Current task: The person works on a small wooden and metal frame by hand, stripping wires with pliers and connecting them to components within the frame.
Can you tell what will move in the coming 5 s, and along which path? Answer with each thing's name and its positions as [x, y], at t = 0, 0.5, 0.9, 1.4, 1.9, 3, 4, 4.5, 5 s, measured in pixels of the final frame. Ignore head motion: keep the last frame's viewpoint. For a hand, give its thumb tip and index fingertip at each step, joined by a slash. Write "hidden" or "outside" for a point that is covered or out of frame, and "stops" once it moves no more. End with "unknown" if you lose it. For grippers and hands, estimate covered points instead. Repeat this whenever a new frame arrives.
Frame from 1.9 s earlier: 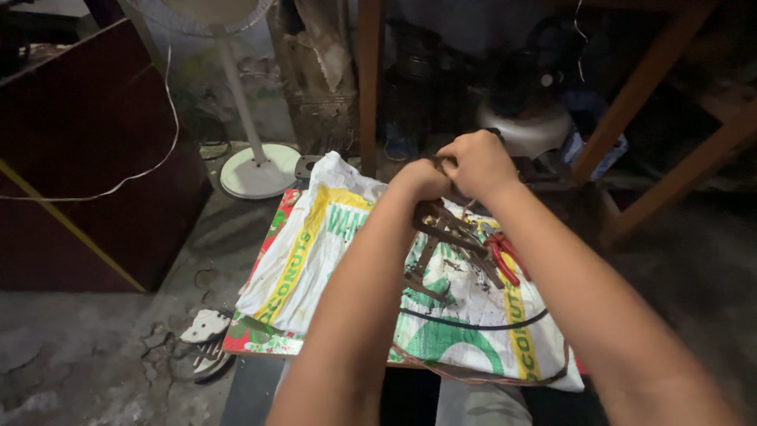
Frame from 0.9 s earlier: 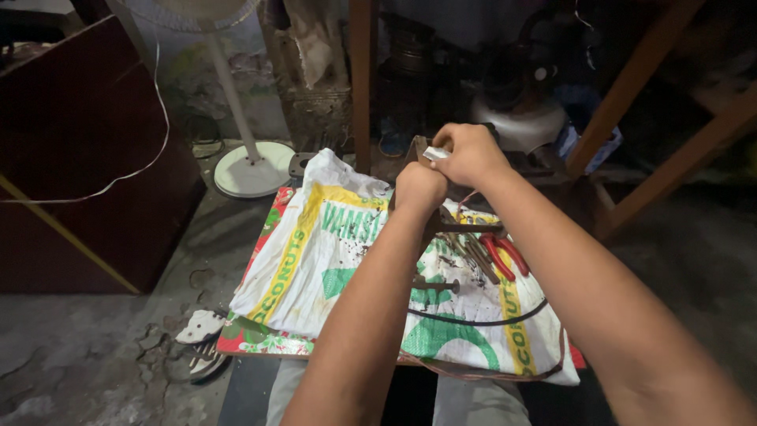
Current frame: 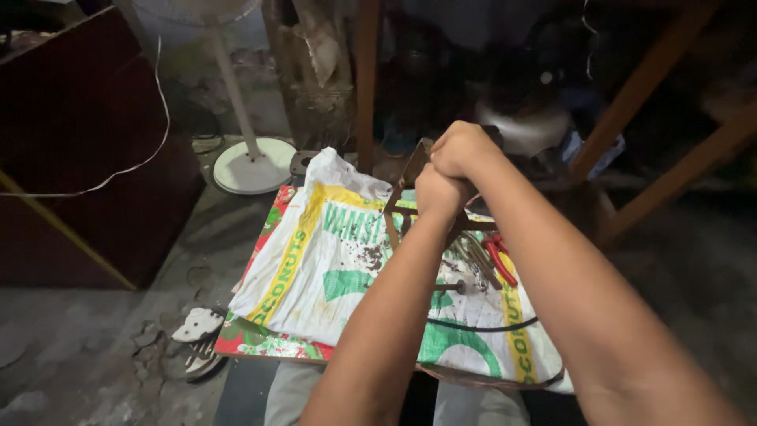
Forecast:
rusty metal frame: [420, 215] [415, 214] [413, 217] [436, 222] [437, 224] [439, 222] [415, 214] [447, 225] [435, 219]
left hand: [467, 176]/[456, 176] [460, 163]/[449, 168] [459, 172]/[446, 178] [458, 175]/[442, 177] [460, 170]/[445, 174] [485, 179]/[464, 173] [469, 170]/[457, 177] [457, 173]/[448, 177] [482, 174]/[460, 175]
right hand: [436, 157]/[433, 153] [430, 154]/[432, 149] [416, 151]/[427, 146] [443, 149]/[445, 139] [447, 167]/[444, 161] [456, 167]/[453, 163] [428, 144]/[427, 141] [447, 169]/[442, 161] [451, 156]/[443, 153]

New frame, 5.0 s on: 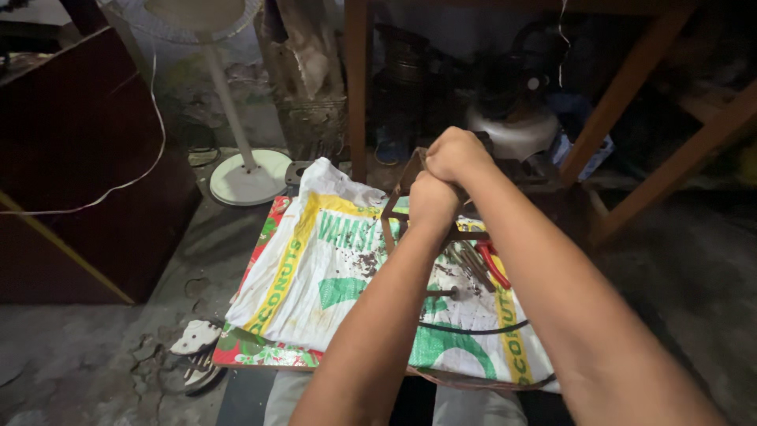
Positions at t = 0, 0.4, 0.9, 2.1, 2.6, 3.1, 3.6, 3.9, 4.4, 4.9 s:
rusty metal frame: [420, 225] [413, 229] [415, 234] [426, 235] [433, 233] [425, 231] [420, 238] [426, 237] [431, 236] [431, 233]
flat metal file: hidden hidden [450, 179] [489, 305] [504, 307] stops
brown sandpaper strip: hidden hidden hidden hidden [501, 248] [432, 162] [406, 180] [412, 182] [437, 166] [435, 167]
left hand: [464, 179]/[443, 181] [453, 188]/[441, 194] [419, 195]/[413, 189] [433, 207]/[421, 200] [432, 195]/[422, 190] [385, 195]/[391, 177] [399, 188]/[399, 175] [400, 191]/[400, 178] [409, 203]/[403, 178] [411, 207]/[389, 172]
right hand: [433, 163]/[426, 160] [416, 158]/[424, 152] [440, 169]/[437, 150] [479, 282]/[473, 272] [493, 254]/[491, 244] [451, 163]/[438, 155] [429, 182]/[413, 171] [429, 177]/[416, 173] [442, 168]/[434, 165] [436, 167]/[426, 164]

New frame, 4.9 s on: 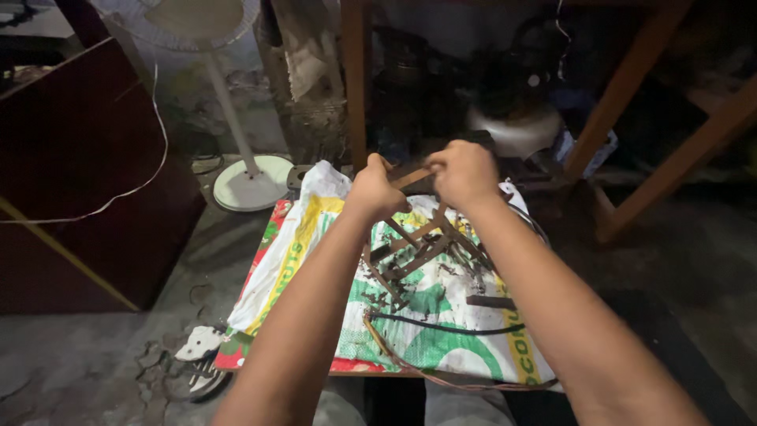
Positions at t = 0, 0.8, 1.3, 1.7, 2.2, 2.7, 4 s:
brown sandpaper strip: [429, 166] [433, 164] [441, 165] [485, 107] [454, 164] [436, 176] [455, 161]
left hand: [407, 206]/[385, 172] [411, 211]/[389, 173] [414, 216]/[405, 190] [399, 204]/[401, 187] [417, 198]/[414, 186] [424, 184]/[415, 187] [428, 185]/[412, 187]
right hand: [430, 166]/[420, 163] [433, 164]/[419, 159] [445, 167]/[435, 165] [490, 113]/[486, 108] [455, 166]/[453, 161] [443, 170]/[443, 166] [452, 160]/[447, 162]

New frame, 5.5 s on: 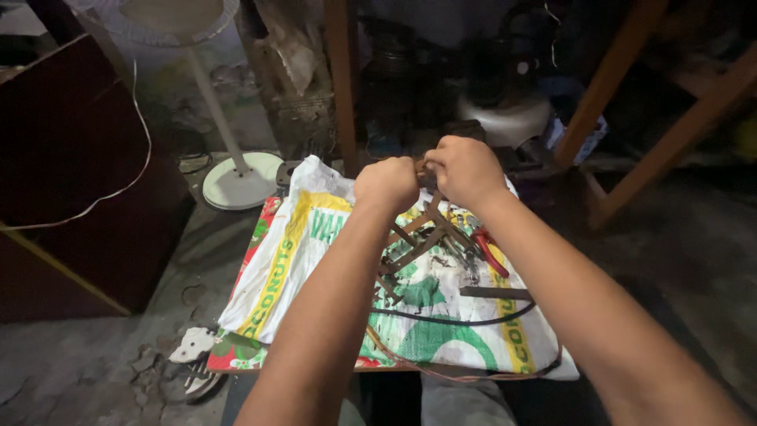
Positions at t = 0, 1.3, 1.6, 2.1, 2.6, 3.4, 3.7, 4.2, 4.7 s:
brown sandpaper strip: [427, 163] [489, 149] [507, 135] [461, 160] [443, 162] [443, 146] [458, 140] [431, 155] [440, 154]
right hand: [440, 162]/[435, 158] [509, 126]/[507, 121] [497, 129]/[500, 122] [451, 162]/[446, 153] [452, 160]/[439, 155] [443, 146]/[434, 143] [456, 138]/[446, 138] [443, 150]/[433, 150] [449, 155]/[445, 151]

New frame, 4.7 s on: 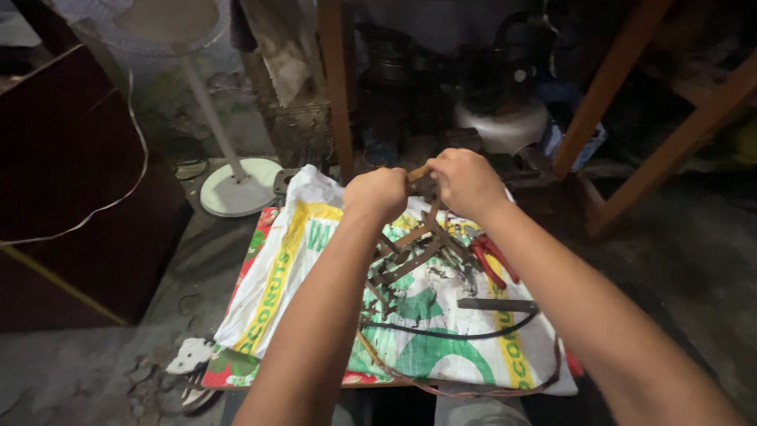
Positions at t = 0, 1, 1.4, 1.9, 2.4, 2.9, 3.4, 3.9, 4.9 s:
brown sandpaper strip: [429, 170] [429, 170] [419, 176] [426, 169] [442, 163] [449, 160] [434, 165] stops
left hand: [400, 187]/[402, 187] [403, 188]/[401, 191] [402, 186]/[402, 187] [403, 188]/[401, 188] [415, 189]/[403, 191] [416, 198]/[404, 185] [401, 178]/[405, 175] stops
right hand: [439, 171]/[435, 167] [438, 169]/[425, 166] [433, 173]/[422, 169] [439, 173]/[424, 168] [448, 163]/[437, 159] [455, 163]/[442, 157] [459, 172]/[433, 160] [455, 166]/[433, 157] [442, 171]/[435, 163]

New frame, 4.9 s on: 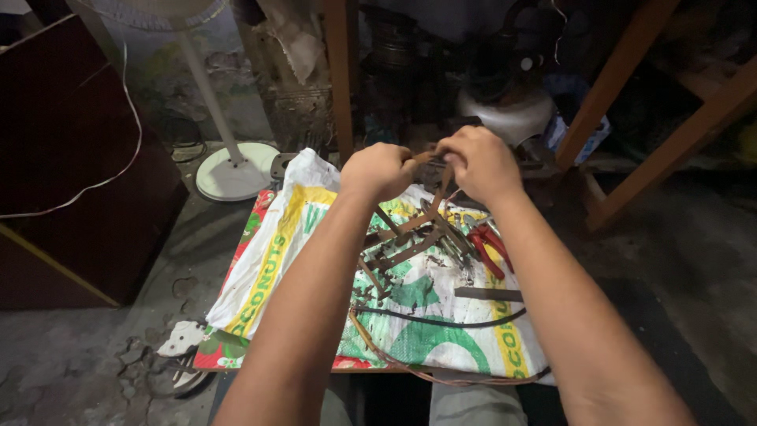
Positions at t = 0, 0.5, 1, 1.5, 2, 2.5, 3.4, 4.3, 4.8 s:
brown sandpaper strip: [441, 153] [454, 146] [452, 146] [442, 155] [419, 170] [423, 237] [396, 261] [396, 255] [400, 246]
right hand: [448, 156]/[441, 147] [460, 149]/[451, 142] [458, 153]/[445, 145] [455, 154]/[444, 147] [433, 184]/[424, 184] [429, 252]/[423, 250] [411, 269]/[403, 266] [403, 264]/[396, 259] [407, 259]/[393, 243]

